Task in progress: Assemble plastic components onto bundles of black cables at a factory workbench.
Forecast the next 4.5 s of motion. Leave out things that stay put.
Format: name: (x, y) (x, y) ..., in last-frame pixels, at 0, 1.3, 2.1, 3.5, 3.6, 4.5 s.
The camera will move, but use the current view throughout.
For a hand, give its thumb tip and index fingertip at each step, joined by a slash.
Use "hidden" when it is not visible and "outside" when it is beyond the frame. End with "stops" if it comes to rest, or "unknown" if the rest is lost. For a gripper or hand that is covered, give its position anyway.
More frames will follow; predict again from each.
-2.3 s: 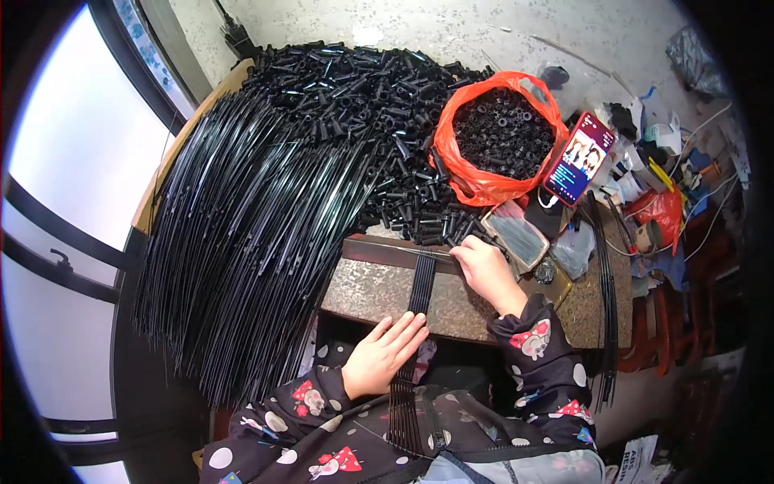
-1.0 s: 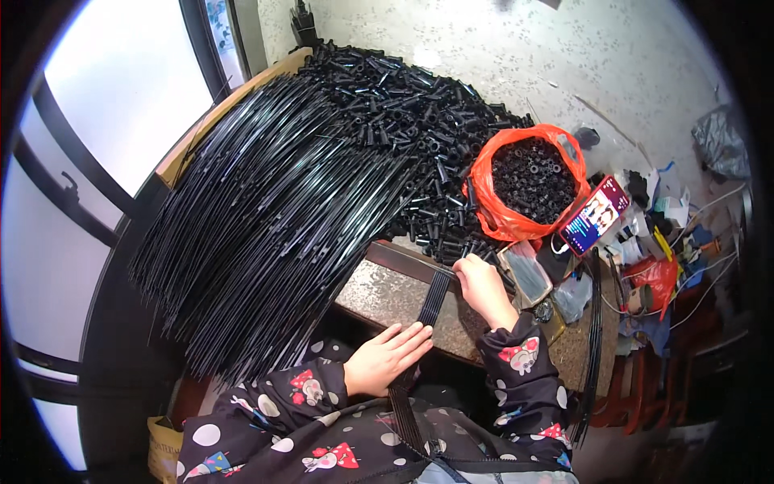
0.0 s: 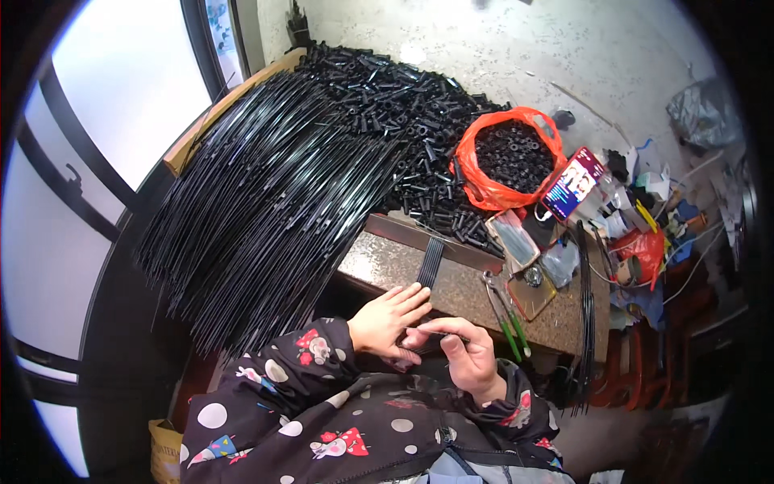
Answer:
bundle of thin black rods: (411, 329) (512, 315) (431, 350) (403, 388) (402, 389) (402, 398)
black plastic runner tube: hidden hidden hidden (430, 272) (431, 274) (424, 317)
black plastic sleeve tube: hidden hidden hidden (419, 276) (420, 279) (387, 305)
left hand: (416, 359)/(429, 306) (489, 353)/(511, 311) (444, 168)/(433, 159) (442, 272)/(444, 273) (446, 277)/(447, 276) (412, 325)/(419, 314)
right hand: (439, 344)/(422, 325) (532, 301)/(509, 289) (455, 303)/(446, 298) (438, 323)/(438, 316) (436, 324)/(436, 316) (431, 332)/(440, 322)

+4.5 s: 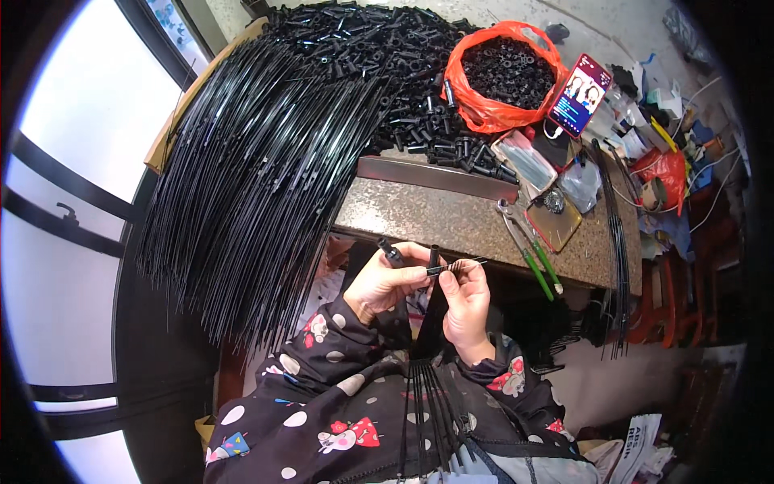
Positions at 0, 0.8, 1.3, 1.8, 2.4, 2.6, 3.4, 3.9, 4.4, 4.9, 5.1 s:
black plastic runner tube: (434, 260) (438, 255) (425, 275) (414, 293) (432, 267) (430, 267) hidden hidden hidden hidden hidden
black plastic sleeve tube: (391, 253) (414, 272) (390, 260) (387, 270) (430, 225) (429, 227) (435, 237) (426, 246) (449, 254) (459, 253) (453, 255)
left hand: (422, 272)/(428, 257) (427, 266)/(427, 246) (414, 285)/(417, 277) (405, 302)/(409, 291) (436, 244)/(448, 226) (432, 245)/(444, 223) (435, 251)/(426, 240) (428, 267)/(421, 258) (425, 301)/(441, 265) (440, 297)/(443, 271) (436, 299)/(442, 272)
right hand: (444, 276)/(454, 264) (444, 270)/(439, 266) (437, 285)/(416, 279) (424, 306)/(405, 302) (439, 283)/(436, 283) (435, 284)/(432, 283) (433, 282)/(432, 280) (428, 288)/(425, 286) (446, 290)/(435, 279) stops

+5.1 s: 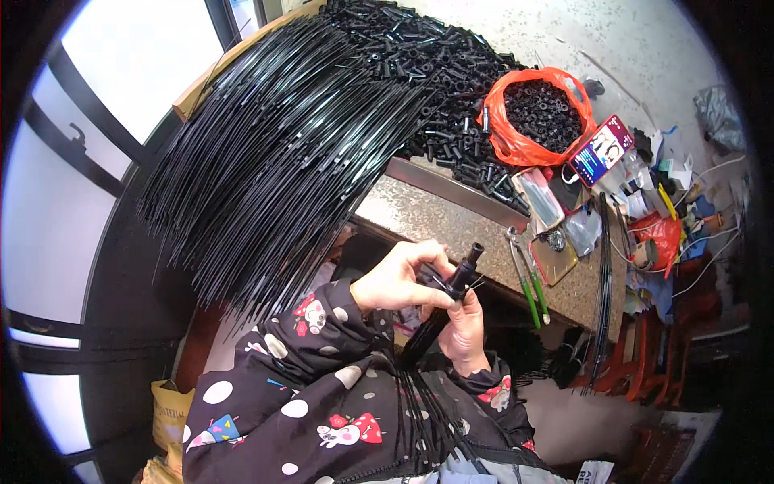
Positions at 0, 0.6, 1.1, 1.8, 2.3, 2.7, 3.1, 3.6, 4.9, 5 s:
bundle of thin black rods: (408, 361) (431, 389) (434, 309) (426, 314) (428, 301) (451, 276) (476, 321) (465, 216) (439, 214) (447, 213)
green-handled pincers: (527, 277) (527, 277) (527, 277) (527, 277) (527, 277) (527, 277) (527, 277) (515, 278) (499, 281) (479, 312)
black plastic sleeve tube: (467, 266) (435, 357) (468, 263) (447, 258) (446, 255) (467, 244) (477, 309) (484, 182) (466, 187) (477, 184)
left hand: (445, 303)/(455, 280) (421, 355)/(431, 346) (458, 291)/(461, 261) (446, 311)/(463, 272) (457, 290)/(452, 284) (470, 279)/(473, 269) (505, 325)/(515, 302) (495, 298)/(500, 156) (489, 310)/(493, 205) (480, 317)/(498, 199)
right hand: (454, 300)/(447, 290) (421, 357)/(421, 326) (449, 289)/(456, 279) (435, 290)/(457, 283) (447, 283)/(474, 270) (474, 283)/(487, 276) (512, 314)/(524, 292) (504, 342)/(516, 326) (507, 320)/(536, 292) (477, 371)/(466, 357)

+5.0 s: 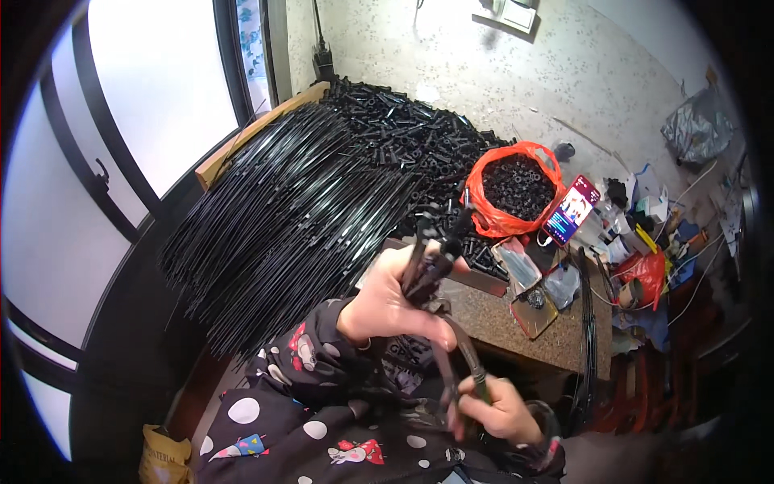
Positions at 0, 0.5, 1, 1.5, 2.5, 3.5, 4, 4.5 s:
bundle of thin black rods: (422, 281) (426, 288) (424, 284) (408, 291) (401, 287) (410, 285) (395, 281) (408, 283)
green-handled pincers: (460, 361) (456, 369) (454, 355) (455, 351) (470, 337) (462, 351) (447, 351) (447, 360)
black plastic sleeve tube: (443, 259) (450, 272) (449, 269) (419, 262) (413, 266) (428, 262) (410, 258) (418, 264)
left hand: (449, 353)/(461, 268) (433, 375)/(465, 273) (460, 339)/(459, 284) (460, 329)/(456, 279) (422, 306)/(417, 285) (424, 293)/(430, 285) (434, 287)/(432, 275) (445, 294)/(442, 285)
right hand: (460, 408)/(451, 398) (454, 417)/(443, 419) (450, 392)/(437, 361) (441, 381)/(443, 368) (485, 380)/(493, 368) (498, 390)/(479, 390) (455, 403)/(450, 386) (456, 409)/(442, 404)

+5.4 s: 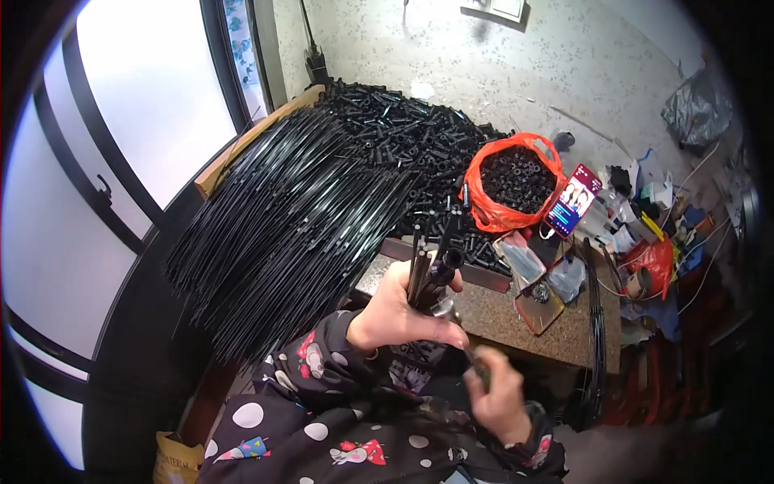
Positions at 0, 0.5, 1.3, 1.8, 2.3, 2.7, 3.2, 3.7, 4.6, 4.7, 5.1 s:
bundle of thin black rods: (424, 290) (450, 303) (443, 299) (441, 301) (479, 325) (472, 327) (473, 321) (460, 314) (466, 329) (461, 326) (423, 283)
green-handled pincers: (468, 348) (462, 366) (519, 283) (547, 282) (561, 308) (561, 317) (570, 349) (559, 316) (551, 303) (551, 294) (463, 353)
black plastic sleeve tube: (445, 269) (470, 288) (446, 288) (447, 292) (497, 308) (489, 313) (489, 308) (473, 300) (482, 320) (471, 317) (434, 259)
left hand: (462, 343)/(456, 292) (487, 332)/(469, 308) (475, 329)/(475, 288) (473, 332)/(472, 299) (510, 352)/(505, 282) (503, 357)/(490, 281) (498, 346)/(485, 278) (489, 339)/(485, 283) (488, 360)/(502, 299) (481, 352)/(494, 299) (464, 321)/(462, 285)
right hand: (470, 373)/(479, 350) (443, 407)/(438, 393) (540, 306)/(544, 294) (545, 300)/(553, 291) (504, 326)/(515, 315) (492, 332)/(507, 322) (487, 335)/(508, 329) (478, 327)/(494, 317) (482, 331)/(500, 320) (487, 331)/(496, 322) (462, 387)/(455, 362)

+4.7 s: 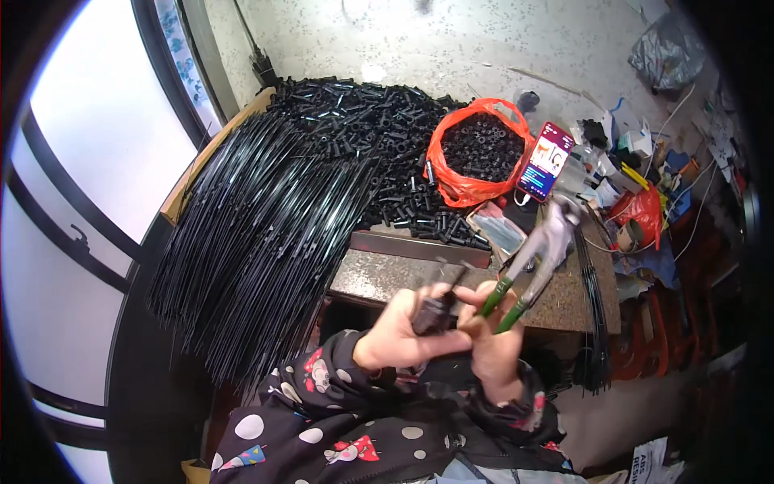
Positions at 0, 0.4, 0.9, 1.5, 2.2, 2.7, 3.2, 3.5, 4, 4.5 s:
bundle of thin black rods: (433, 317) (385, 278) (407, 292) (387, 301) (236, 270) (523, 350) (458, 329) (472, 348) (487, 293) (460, 317)
green-handled pincers: (530, 269) (446, 341) (469, 342) (445, 345) (491, 298) (489, 295) (489, 295) (489, 295) (489, 295) hidden
black plastic sleeve tube: (443, 306) (393, 251) (420, 274) (386, 269) (209, 251) hidden hidden hidden hidden hidden
left hand: (459, 342)/(466, 283) (435, 313)/(427, 274) (443, 304)/(424, 301) (441, 310)/(420, 295) (248, 280)/(264, 286) (398, 332)/(415, 341) (454, 317)/(460, 302) (470, 351)/(468, 334) (452, 158)/(450, 159) (454, 208)/(464, 205)
right hand: (463, 318)/(473, 307) (449, 377)/(438, 352) (480, 373)/(470, 343) (442, 380)/(441, 339) (496, 320)/(512, 306) (657, 349)/(637, 314) (488, 319)/(483, 310) (503, 320)/(495, 317) (520, 268)/(513, 262) (510, 271)/(502, 264)

